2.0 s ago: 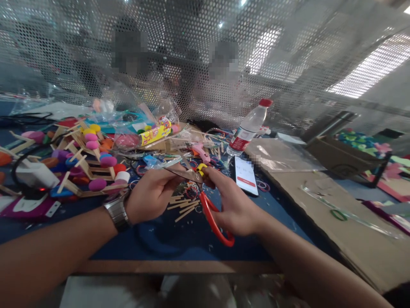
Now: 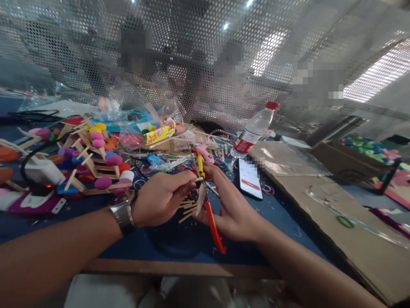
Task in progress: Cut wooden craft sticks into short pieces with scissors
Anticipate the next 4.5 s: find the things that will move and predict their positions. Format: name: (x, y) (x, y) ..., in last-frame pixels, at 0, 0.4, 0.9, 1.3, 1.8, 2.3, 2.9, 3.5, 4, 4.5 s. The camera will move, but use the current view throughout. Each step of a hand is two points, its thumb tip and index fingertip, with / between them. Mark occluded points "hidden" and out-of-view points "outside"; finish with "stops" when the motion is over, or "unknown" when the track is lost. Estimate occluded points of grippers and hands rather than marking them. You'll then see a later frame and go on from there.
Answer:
red and yellow handled scissors: (206, 197) (208, 190) (209, 191) (210, 191) (210, 190) (212, 191) (211, 191) (213, 191) (214, 190) (211, 187)
wooden craft stick: (198, 180) (193, 174) (194, 175) (195, 176) (195, 175) (194, 175) (194, 176) (194, 174) stops
left hand: (196, 185)/(193, 194) (190, 178)/(198, 187) (189, 178)/(196, 186) (188, 178)/(195, 187) (188, 177)/(198, 185) (187, 179)/(197, 187) (188, 180)/(193, 189) (190, 178)/(195, 185) (189, 178)/(202, 182) (189, 177)/(195, 182)
right hand: (191, 212)/(196, 169) (196, 197)/(202, 180) (196, 197)/(207, 180) (196, 198)/(206, 181) (198, 197)/(208, 181) (200, 199)/(210, 184) (199, 198)/(211, 185) (199, 193)/(217, 189) (201, 195)/(220, 197) (201, 192)/(218, 191)

